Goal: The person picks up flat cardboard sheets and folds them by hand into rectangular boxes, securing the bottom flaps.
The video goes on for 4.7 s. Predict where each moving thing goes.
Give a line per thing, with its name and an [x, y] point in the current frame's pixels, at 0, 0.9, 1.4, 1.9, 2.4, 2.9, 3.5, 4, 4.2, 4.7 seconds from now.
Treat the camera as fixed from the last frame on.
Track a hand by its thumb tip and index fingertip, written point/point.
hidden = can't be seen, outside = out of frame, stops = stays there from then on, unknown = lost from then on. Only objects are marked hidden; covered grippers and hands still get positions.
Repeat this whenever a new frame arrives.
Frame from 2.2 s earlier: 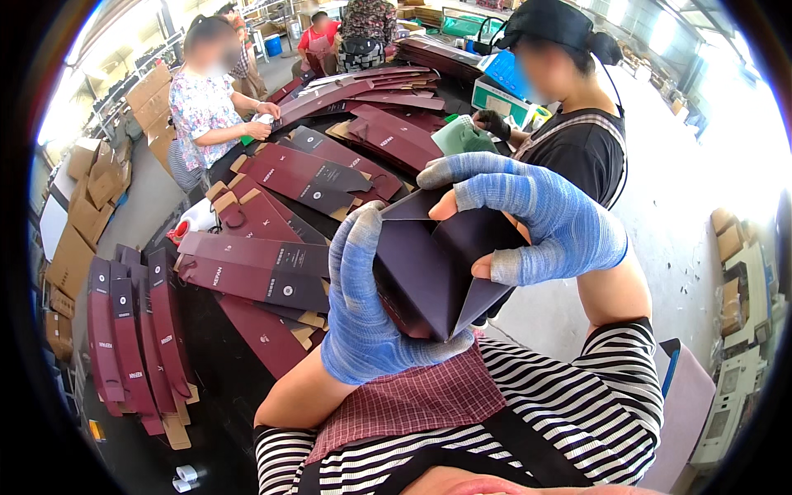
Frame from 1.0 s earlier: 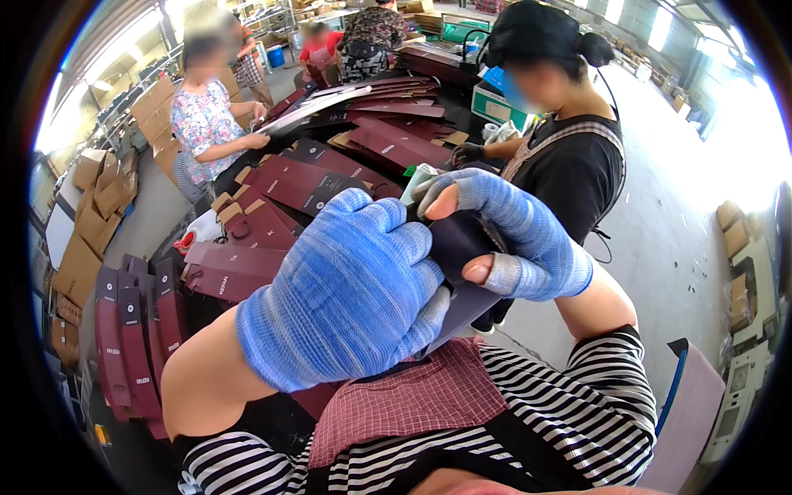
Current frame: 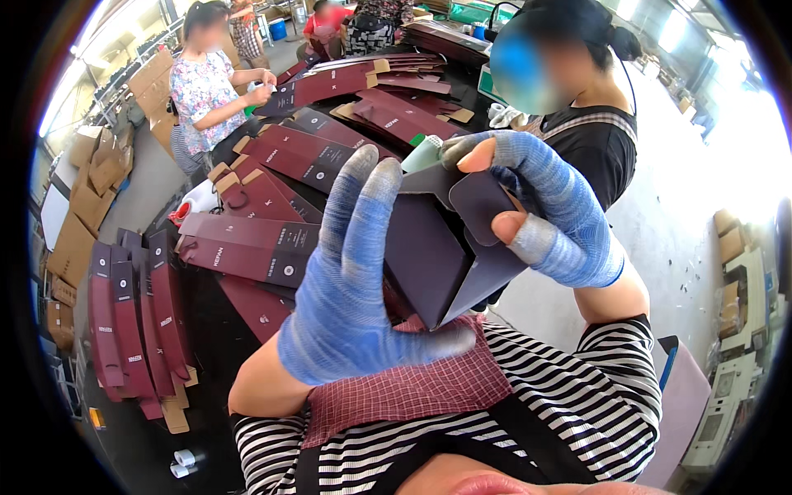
maroon cardboard box: [443, 247] [460, 256] [475, 266] [476, 263] [452, 239] [497, 198] [143, 348] [129, 334] [132, 328] [146, 312]
left hand: [462, 333]/[397, 161] [496, 290]/[426, 198] [492, 296]/[430, 200] [490, 297]/[422, 200] [465, 293]/[356, 179] [438, 305]/[367, 226] [211, 348]/[145, 328] [160, 334]/[135, 318] [158, 333]/[139, 318] [215, 332]/[195, 313]
right hand: [499, 227]/[473, 162] [482, 223]/[479, 186] [484, 218]/[486, 192] [478, 216]/[466, 190] [553, 219]/[461, 121] [643, 147]/[610, 103] [427, 236]/[413, 227] [412, 291]/[409, 285] [429, 308]/[427, 303] [420, 307]/[418, 303]

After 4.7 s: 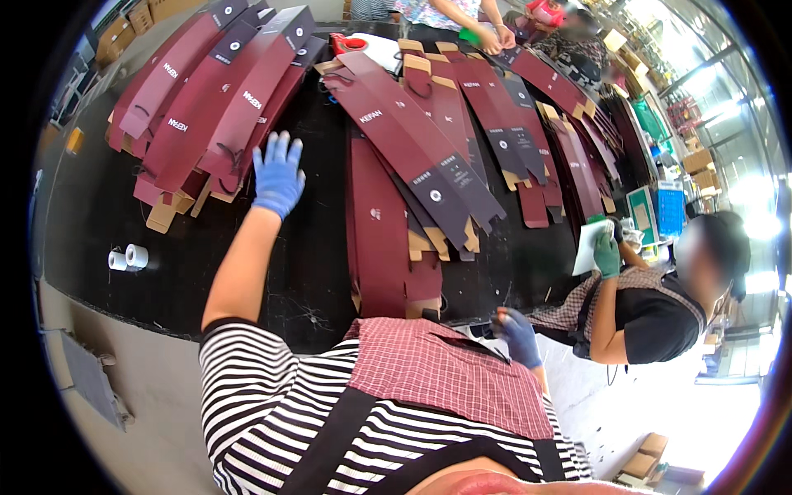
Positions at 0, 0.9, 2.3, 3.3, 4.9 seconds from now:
maroon cardboard box: [408, 142] [408, 150] [666, 300] [654, 278] [643, 317]
left hand: [298, 174]/[297, 139] [338, 292]/[318, 266] [648, 352]/[665, 304] [623, 339]/[651, 257] [615, 372]/[650, 335]
right hand: [503, 316]/[498, 309] [484, 211]/[484, 215] [677, 336]/[675, 283] [644, 346]/[698, 291] [682, 346]/[715, 289]

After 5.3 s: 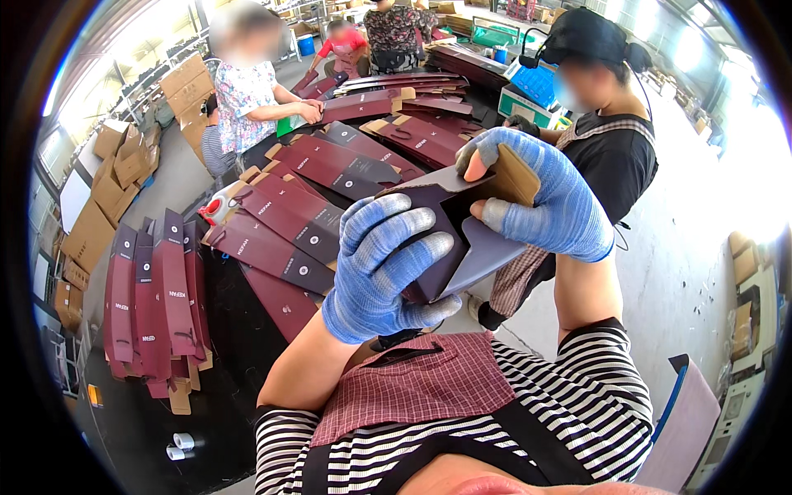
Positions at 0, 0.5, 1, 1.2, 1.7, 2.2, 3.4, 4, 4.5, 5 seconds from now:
maroon cardboard box: [455, 229] [463, 231] [485, 229] [485, 243] [490, 243] [496, 242] [482, 244] [478, 239] [462, 223] [487, 214]
left hand: [455, 298]/[446, 241] [460, 295]/[462, 212] [474, 286]/[478, 225] [488, 282]/[491, 221] [506, 288]/[462, 183] [504, 291]/[493, 218] [505, 290]/[489, 223] [491, 294]/[464, 215] [475, 283]/[416, 182] [448, 295]/[401, 210]
right hand: [482, 202]/[476, 167] [481, 201]/[461, 163] [523, 165]/[475, 148] [493, 202]/[473, 170] [506, 213]/[503, 185] [511, 218]/[513, 188] [510, 203]/[502, 188] [491, 203]/[481, 181] [537, 237]/[476, 144] [658, 161]/[627, 122]

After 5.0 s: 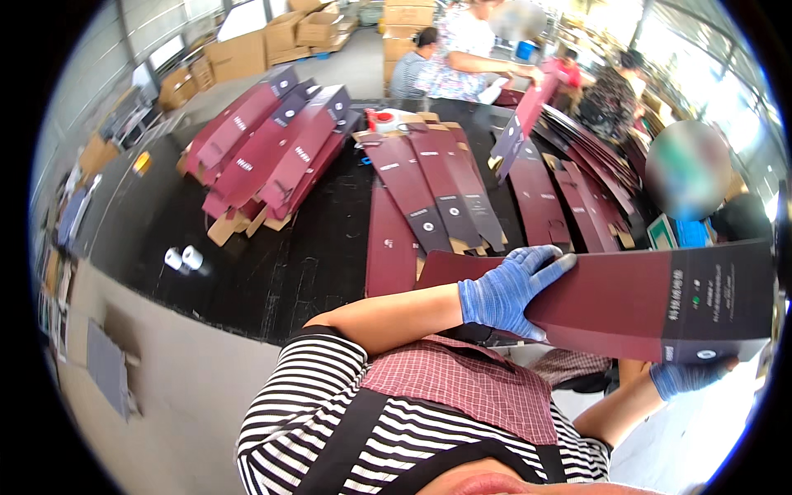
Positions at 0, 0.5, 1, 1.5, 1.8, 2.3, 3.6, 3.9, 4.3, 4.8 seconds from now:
maroon cardboard box: [613, 301] [356, 153] [246, 137] stops
maroon cardboard box: [452, 183] [452, 183] [452, 183] [452, 183] [452, 183] [452, 183] [459, 204] [457, 208] [469, 212] [483, 235]
stack of flat maroon cardboard sheets: [390, 244] [390, 244] [390, 244] [390, 244] [390, 244] [390, 244] [388, 252] [388, 258] [390, 256] [397, 261]
left hand: [541, 336]/[568, 248] [344, 182]/[321, 121] [423, 166]/[421, 148] [604, 388]/[611, 359] [576, 398]/[601, 373] [584, 436]/[620, 410] [384, 284]/[356, 262] [377, 274]/[361, 277] [381, 269]/[371, 276] [378, 262]/[379, 271]
right hand: [731, 355]/[733, 312] [577, 302]/[573, 293] [516, 326]/[512, 320] [513, 332]/[508, 327] [510, 333]/[506, 329] [504, 335]/[500, 332] [505, 285]/[502, 286] [501, 282]/[499, 286] [515, 284]/[514, 288] [543, 305]/[544, 303]

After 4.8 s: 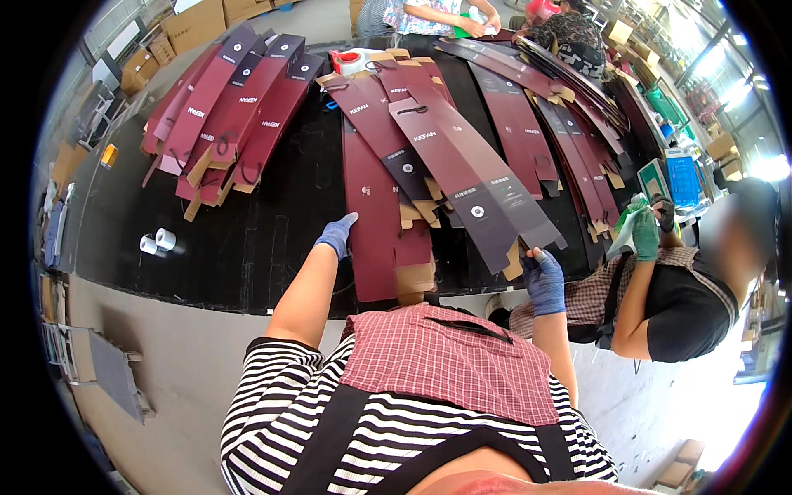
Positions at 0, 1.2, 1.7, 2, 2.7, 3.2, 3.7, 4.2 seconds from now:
maroon cardboard box: [468, 177] [527, 242] [426, 222] [402, 200] [438, 216] [445, 219] [465, 189] [453, 147]
stack of flat maroon cardboard sheets: [375, 208] [389, 156] [389, 156] [389, 156] [389, 156] [389, 156] [389, 156] hidden
blue utility knife: [332, 105] [332, 105] [332, 105] [306, 137] [254, 218] [201, 259] [193, 264] [193, 264]
left hand: [355, 212]/[357, 221] [372, 186]/[370, 180] [336, 156]/[329, 146] [339, 131]/[327, 124] [268, 234]/[257, 234] [219, 268]/[209, 271] [324, 167]/[321, 116] [356, 102]/[361, 89]
right hand: [536, 250]/[537, 248] [641, 297]/[626, 282] [613, 272]/[596, 263] [609, 278]/[593, 271] [579, 225]/[563, 225] [571, 199]/[553, 203] [640, 152]/[606, 154] [647, 227]/[590, 119]

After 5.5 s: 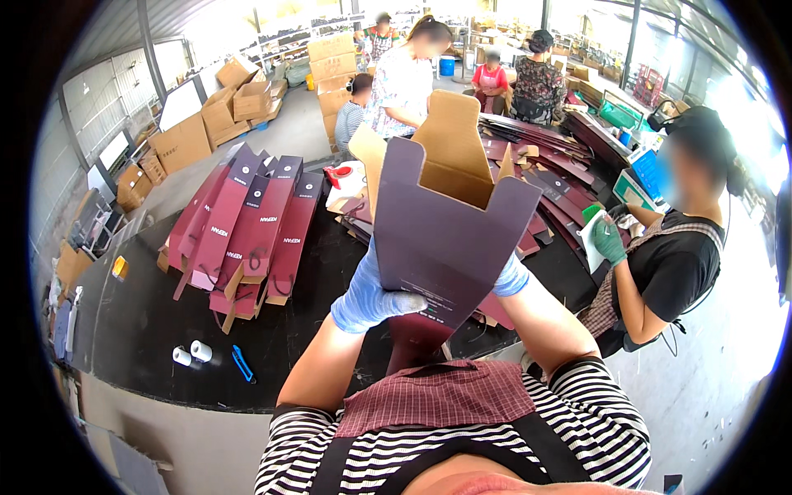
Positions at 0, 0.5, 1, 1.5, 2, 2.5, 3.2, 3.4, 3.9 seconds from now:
maroon cardboard box: [445, 235] [438, 209] [426, 237] [458, 234] [435, 258] [436, 255] [447, 261] stops
left hand: [423, 307]/[417, 219] [453, 270]/[394, 211] [417, 218]/[362, 158] [443, 296]/[386, 169] [418, 269]/[386, 180] [452, 325]/[409, 218] [426, 292]/[415, 208] [423, 290]/[379, 187] [444, 284]/[397, 202]
right hand: [467, 235]/[440, 196] [455, 281]/[493, 180] [462, 234]/[451, 202] [505, 226]/[501, 122] [463, 232]/[476, 144] [469, 299]/[472, 221] [492, 301]/[474, 249] [490, 300]/[477, 248] [472, 280]/[455, 195]

